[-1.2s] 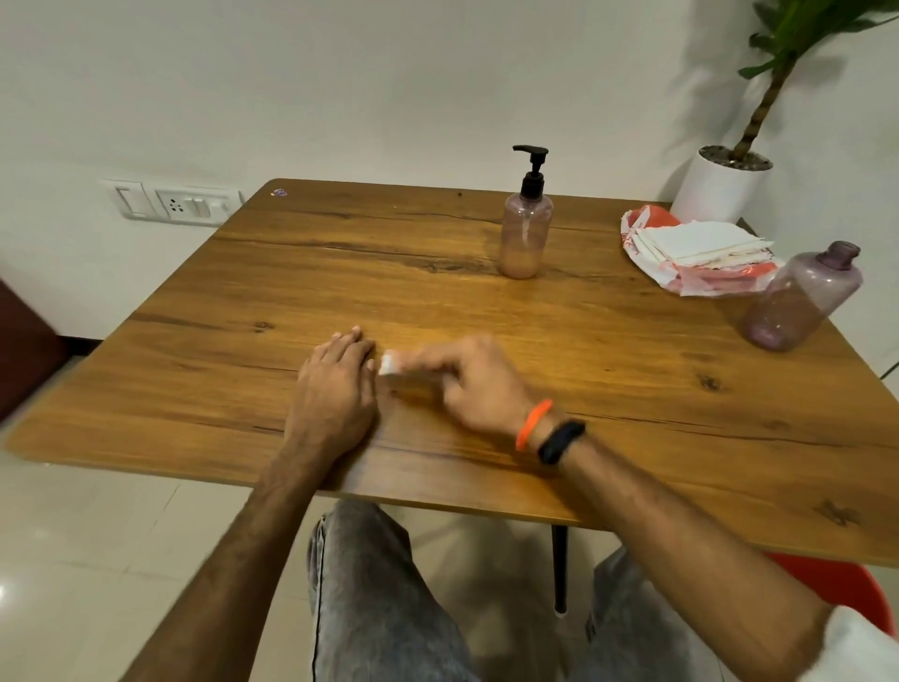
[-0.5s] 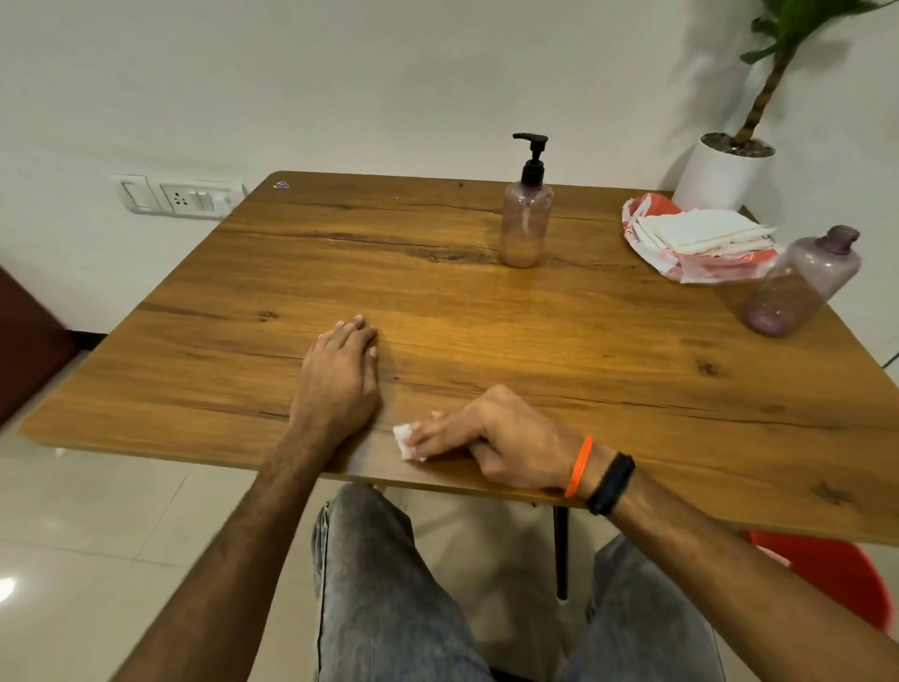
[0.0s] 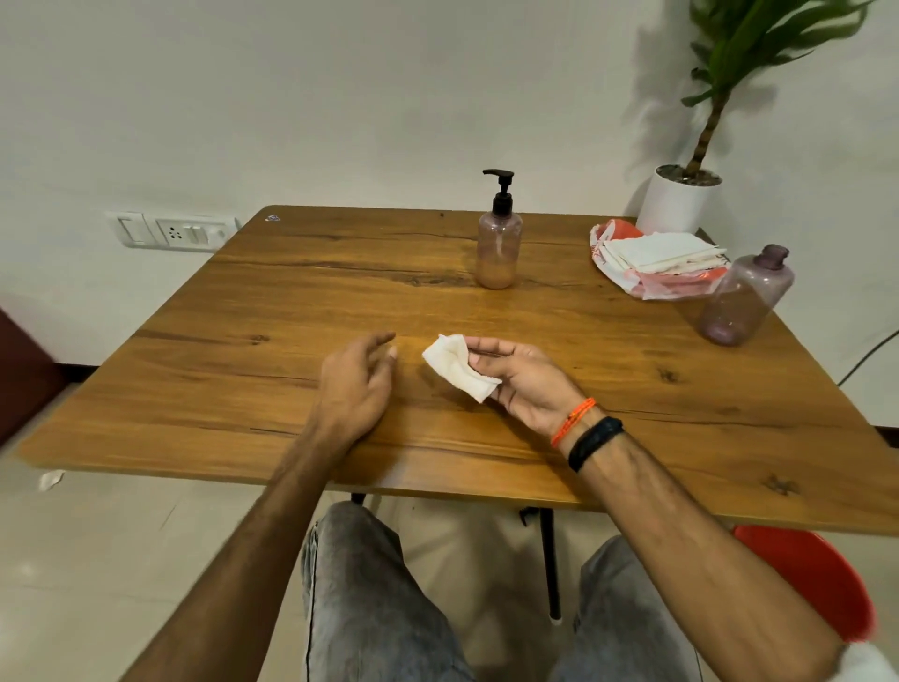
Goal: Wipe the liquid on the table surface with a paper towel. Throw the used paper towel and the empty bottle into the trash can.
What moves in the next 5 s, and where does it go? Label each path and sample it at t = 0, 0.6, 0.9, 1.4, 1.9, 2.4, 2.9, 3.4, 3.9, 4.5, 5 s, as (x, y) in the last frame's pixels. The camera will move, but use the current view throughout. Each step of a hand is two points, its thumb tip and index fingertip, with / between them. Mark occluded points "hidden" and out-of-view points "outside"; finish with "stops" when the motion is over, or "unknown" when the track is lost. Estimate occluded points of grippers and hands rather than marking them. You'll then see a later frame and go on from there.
folded white paper towel: (458, 366) (482, 359) (503, 353) (538, 328) (661, 336) outside outside hidden hidden hidden hidden
empty purple plastic bottle without pump: (744, 298) (744, 298) (744, 298) (744, 298) (744, 298) (744, 298) (744, 298) (744, 298) (744, 298) (744, 298) (763, 290)
left hand: (394, 348)/(392, 328) (472, 352)/(452, 327) (498, 353)/(485, 331) (520, 319)/(531, 319) (648, 339)/(653, 324) outside outside (891, 541)/(881, 538) outside (749, 272)/(748, 263) (789, 260)/(787, 255)
right hand: (469, 365)/(458, 345) (489, 356)/(482, 346) (509, 356)/(502, 331) (548, 325)/(545, 322) (669, 341)/(678, 328) outside outside outside/(896, 565) outside (801, 314)/(802, 296) (794, 285)/(794, 267)

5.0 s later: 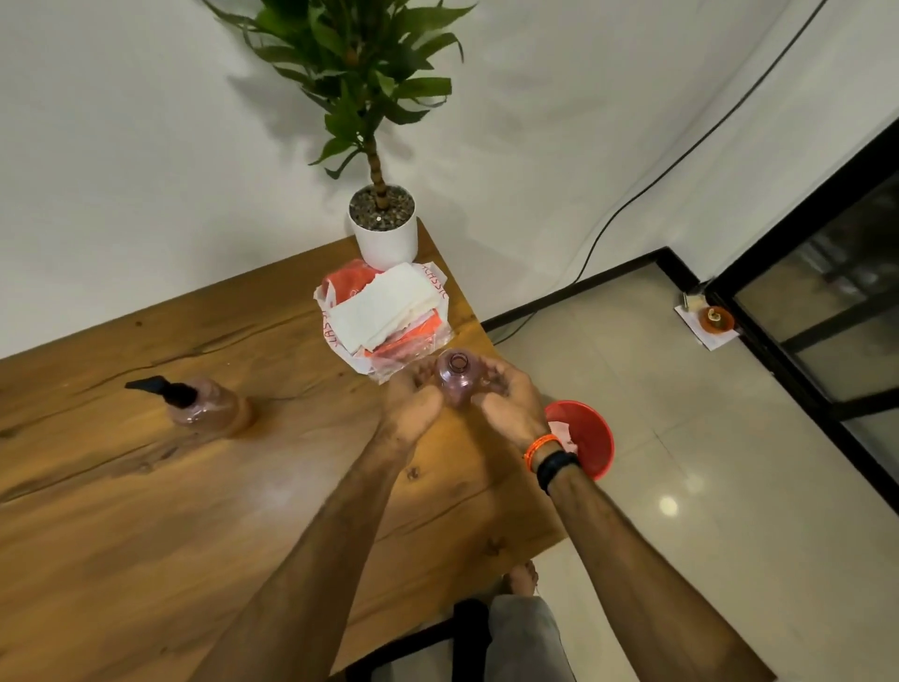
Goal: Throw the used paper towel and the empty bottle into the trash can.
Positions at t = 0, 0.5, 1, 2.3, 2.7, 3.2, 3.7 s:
empty purple plastic bottle without pump: (458, 374) (613, 397) (611, 446) hidden hidden hidden hidden
left hand: (452, 391)/(456, 368) (613, 408)/(623, 388) (620, 452)/(616, 441) (527, 393)/(522, 378) (328, 426)/(310, 404) (162, 455)/(147, 438) (219, 403)/(208, 387)
right hand: (466, 397)/(469, 364) (621, 417)/(626, 388) (624, 470)/(620, 445) (562, 414)/(566, 386) (367, 425)/(360, 396) (216, 432)/(223, 392) (236, 412)/(230, 375)

